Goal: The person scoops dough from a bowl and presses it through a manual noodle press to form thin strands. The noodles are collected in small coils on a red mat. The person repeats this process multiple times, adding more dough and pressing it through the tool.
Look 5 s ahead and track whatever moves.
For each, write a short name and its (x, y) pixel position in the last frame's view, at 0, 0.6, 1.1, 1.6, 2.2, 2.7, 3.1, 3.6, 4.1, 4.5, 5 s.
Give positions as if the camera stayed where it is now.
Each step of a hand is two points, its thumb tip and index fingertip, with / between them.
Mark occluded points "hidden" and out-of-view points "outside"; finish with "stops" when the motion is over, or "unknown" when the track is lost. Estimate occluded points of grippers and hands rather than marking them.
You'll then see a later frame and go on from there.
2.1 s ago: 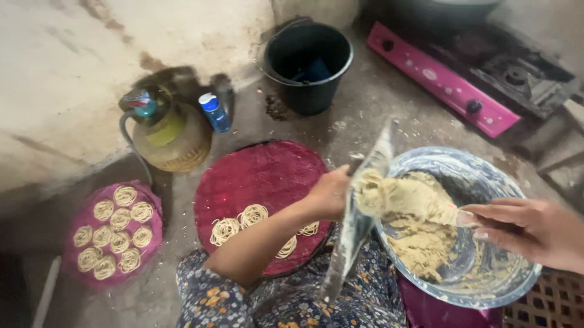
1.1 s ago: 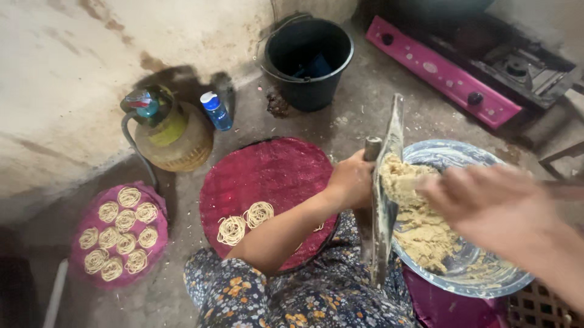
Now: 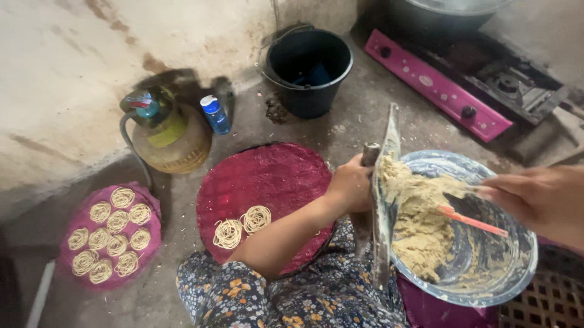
noodle press half with metal barrel: (387, 190) (354, 164) (368, 169) (372, 176) (342, 171) (317, 162) (251, 133) (250, 199) (272, 188) (277, 183) (310, 204)
wooden noodle press plunger: (365, 214) (369, 187) (358, 197) (366, 207) (355, 205) (349, 207) (301, 211) (347, 193) (296, 167) (300, 167) (347, 172)
dough-covered knife: (461, 188) (480, 174) (422, 168) (410, 159) (404, 187) (397, 206) (447, 236) hidden hidden hidden hidden
left hand: (384, 189)/(382, 171) (361, 167)/(359, 162) (365, 170)/(364, 156) (366, 174)/(364, 164) (350, 174)/(347, 155) (329, 167)/(335, 156) (249, 170)/(260, 159) (263, 220)/(269, 173) (285, 213)/(287, 184) (295, 205)/(291, 172) (262, 164)/(268, 99)
right hand: (483, 197)/(477, 187) (478, 188)/(484, 168) (435, 189)/(445, 185) (421, 178)/(429, 174) (417, 205)/(421, 198) (409, 221)/(411, 212) (459, 238)/(467, 233) (362, 204)/(314, 204) (312, 227)/(307, 172) (318, 251)/(304, 184) (386, 206)/(349, 218)

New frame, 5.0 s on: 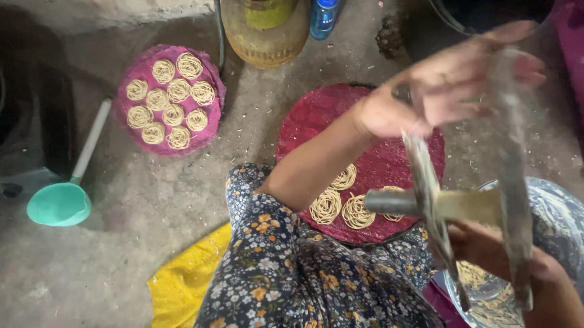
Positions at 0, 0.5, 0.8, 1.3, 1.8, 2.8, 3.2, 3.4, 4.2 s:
noodle press half with metal barrel: (427, 200) (403, 171) (402, 170) (392, 166) (401, 175) (438, 174) (428, 168) (430, 174) (420, 171)
wooden noodle press plunger: (511, 196) (438, 169) (438, 171) (431, 179) (440, 192) (480, 177) (460, 170) (466, 181) (456, 192)
left hand: (418, 136)/(491, 49) (359, 52)/(382, 76) (352, 38)/(377, 68) (341, 37)/(369, 71) (396, 92)/(416, 110) (396, 13)/(475, 27) (407, 42)/(425, 70) (409, 47)/(424, 78) (393, 37)/(413, 79)
right hand: (516, 248)/(438, 218) (461, 223)/(439, 209) (465, 232)/(445, 206) (451, 238)/(447, 210) (449, 248)/(450, 222) (489, 238)/(454, 214) (472, 218)/(451, 213) (472, 227)/(462, 225) (454, 239)/(458, 228)

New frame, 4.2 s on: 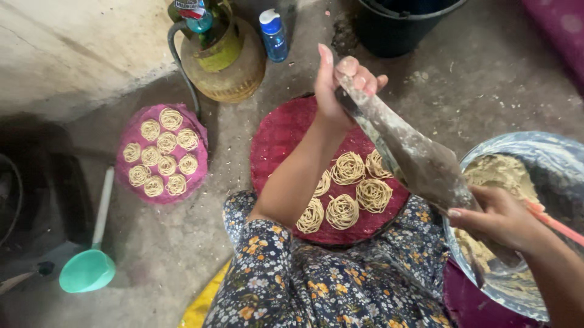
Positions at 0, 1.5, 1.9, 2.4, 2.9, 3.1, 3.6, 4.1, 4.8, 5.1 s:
noodle press half with metal barrel: (388, 155) (316, 157) (219, 234) (272, 222) (381, 184) (385, 182) (376, 174) (362, 179) (383, 182) (394, 164)
wooden noodle press plunger: (427, 166) (322, 145) (187, 232) (255, 202) (414, 163) (407, 174) (405, 174) (392, 181) (412, 187) (425, 171)
round tray with red mat: (333, 169) (333, 169) (340, 163) (326, 157) (317, 160) stops
left hand: (317, 45)/(345, 75) (330, 134)/(331, 126) (199, 189)/(212, 172) (274, 184)/(277, 176) (322, 125)/(352, 93) (300, 82)/(337, 84) (313, 85)/(320, 109) (298, 86)/(305, 112) (390, 173)/(394, 157) (379, 166)/(376, 166)
right hand: (448, 212)/(453, 200) (396, 160)/(385, 134) (406, 135)/(404, 137) (366, 246)/(364, 243) (445, 208)/(416, 221) (450, 200)/(433, 217) (457, 207)/(453, 217) (445, 221)/(439, 223) (450, 233)/(444, 232) (455, 221)/(446, 216)

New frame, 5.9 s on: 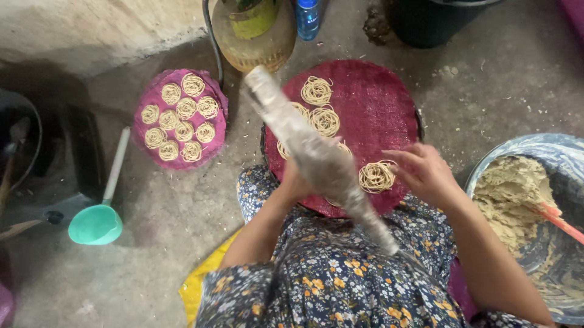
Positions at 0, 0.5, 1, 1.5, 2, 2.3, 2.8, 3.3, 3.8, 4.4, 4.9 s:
noodle press half with metal barrel: (315, 169) (263, 196) (267, 196) (267, 197) (336, 143) (382, 130) (382, 125) (388, 132) (388, 143) (397, 122) (416, 108)
wooden noodle press plunger: (321, 159) (272, 189) (276, 188) (276, 188) (350, 132) (398, 122) (398, 120) (410, 127) (410, 140) (419, 126) (440, 112)
left hand: (339, 174)/(325, 134) (279, 183)/(268, 159) (279, 185)/(270, 160) (284, 188)/(271, 159) (346, 153)/(341, 139) (303, 27)/(353, 17) (308, 40)/(349, 22) (301, 29)/(354, 7) (305, 37)/(358, 22) (390, 98)/(396, 115) (378, 116)/(371, 121)
right hand: (396, 173)/(386, 156) (403, 165)/(390, 161) (406, 166)/(391, 159) (397, 166)/(384, 161) (402, 178)/(379, 176) (447, 153)/(418, 183) (437, 150)/(430, 175) (456, 166)/(452, 175) (450, 178)/(450, 195) (450, 174)/(440, 174) (459, 165)/(447, 169)

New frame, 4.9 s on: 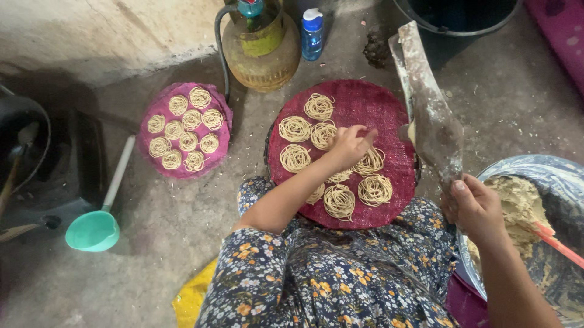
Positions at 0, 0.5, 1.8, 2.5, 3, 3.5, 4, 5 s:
noodle press half with metal barrel: (415, 128) (417, 131) (452, 140) (445, 191) (398, 154) (382, 170) (302, 169) (281, 181)
wooden noodle press plunger: (438, 132) (440, 136) (466, 148) (498, 198) (580, 233) (547, 223) (400, 192) (356, 195)
left hand: (378, 135)/(372, 139) (359, 152)/(350, 129) (455, 159)/(454, 141) (424, 194)/(416, 189) (407, 167)/(420, 139) (393, 203)/(405, 152) (328, 194)/(328, 163) (310, 191)/(314, 173)
right hand: (456, 183)/(445, 187) (456, 189)/(445, 191) (481, 197)/(460, 193) (457, 217)/(474, 196) outside outside (446, 213)/(472, 186) (374, 248)/(390, 209)

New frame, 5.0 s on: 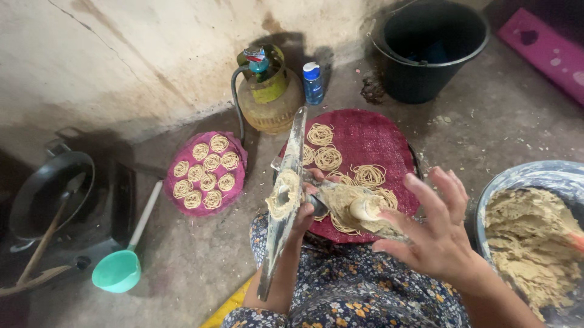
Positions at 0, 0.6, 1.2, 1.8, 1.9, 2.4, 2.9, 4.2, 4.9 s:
noodle press half with metal barrel: (285, 199) (279, 198) (299, 192) (318, 194) (318, 195) (356, 187) (454, 200) (471, 174) (439, 160)
wooden noodle press plunger: (358, 208) (357, 221) (371, 221) (388, 223) (388, 225) (418, 217) (487, 224) (450, 193) (465, 202)
dough-covered knife: hidden hidden outside outside (573, 320) (526, 310) outside outside (568, 154)
left hand: (312, 206)/(315, 191) (297, 220)/(307, 199) (332, 195)/(340, 188) (342, 207)/(348, 190) (338, 206)/(348, 188) (371, 224)/(387, 191) (461, 206)/(466, 188) (468, 174)/(475, 152) (459, 165)/(465, 145)
right hand: (375, 251)/(385, 210) (508, 239)/(526, 194) (533, 319)/(535, 320) outside/(577, 319) outside/(556, 312) (540, 325)/(532, 312) outside outside outside

